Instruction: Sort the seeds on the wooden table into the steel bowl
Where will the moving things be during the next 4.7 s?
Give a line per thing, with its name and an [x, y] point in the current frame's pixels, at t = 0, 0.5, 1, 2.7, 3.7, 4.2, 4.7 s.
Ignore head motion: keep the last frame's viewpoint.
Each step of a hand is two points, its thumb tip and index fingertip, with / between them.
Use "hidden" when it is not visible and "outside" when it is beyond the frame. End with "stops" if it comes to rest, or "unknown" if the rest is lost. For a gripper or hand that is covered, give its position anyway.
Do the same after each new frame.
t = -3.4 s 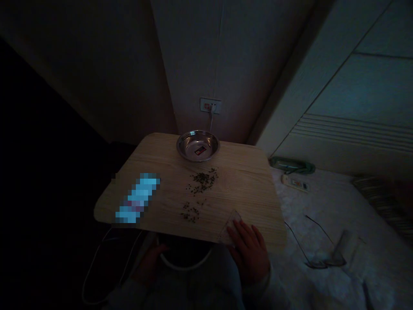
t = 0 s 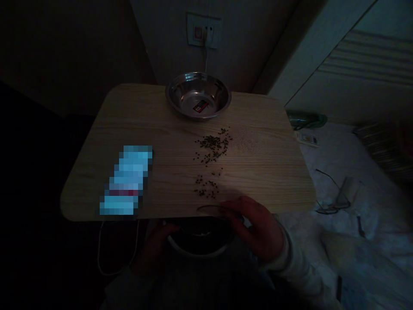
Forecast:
translucent plastic scraper: [214, 208] [211, 194] [222, 186] [226, 211] [217, 195] [207, 206] [213, 189]
left hand: [180, 223]/[176, 223] [180, 225]/[178, 221] [178, 225]/[180, 218] [188, 227]/[188, 222] [185, 225]/[187, 215] [185, 225]/[187, 214] [175, 228]/[177, 212]
right hand: [229, 214]/[215, 206] [222, 201]/[212, 192] [234, 196]/[229, 185] [243, 219]/[236, 209] [230, 200]/[225, 191] [222, 212]/[213, 201] [226, 197]/[220, 185]

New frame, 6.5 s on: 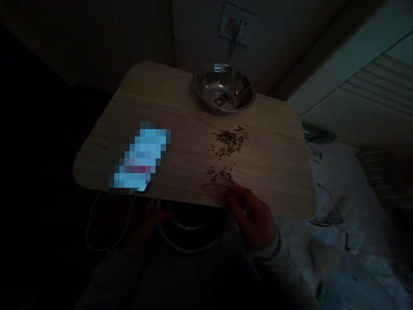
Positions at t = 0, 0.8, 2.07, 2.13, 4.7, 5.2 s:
translucent plastic scraper: [217, 189] [231, 179] [225, 183] [224, 184] [212, 197] [226, 187]
right hand: [228, 201]/[220, 187] [244, 190]/[240, 179] [236, 194]/[229, 184] [235, 195]/[228, 185] [225, 206]/[216, 195] [237, 197]/[235, 186]

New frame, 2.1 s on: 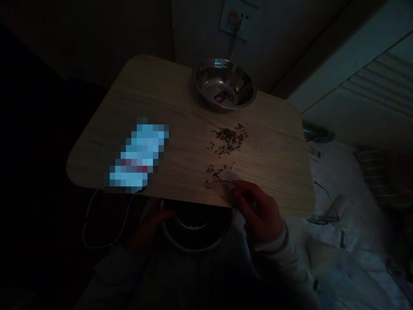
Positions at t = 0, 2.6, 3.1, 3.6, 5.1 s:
translucent plastic scraper: [223, 183] [211, 196] [225, 186] [220, 187] [201, 200]
right hand: [235, 194]/[228, 183] [225, 205]/[216, 194] [237, 196]/[234, 185] [232, 196]/[227, 186] [215, 209]/[204, 199]

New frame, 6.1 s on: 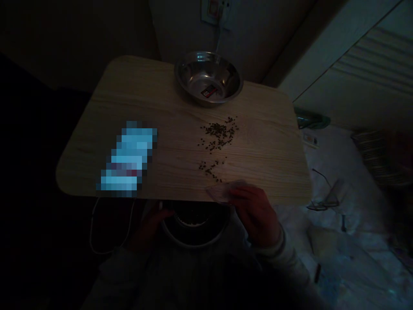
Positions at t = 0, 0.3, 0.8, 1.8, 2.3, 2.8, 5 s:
translucent plastic scraper: [222, 192] [221, 190] [239, 183] [237, 184] [237, 182] [239, 187] [233, 187]
right hand: [238, 206]/[226, 203] [237, 202]/[225, 199] [256, 195]/[245, 188] [251, 193]/[237, 186] [251, 192]/[238, 185] [257, 196]/[247, 189] [246, 192]/[240, 181]

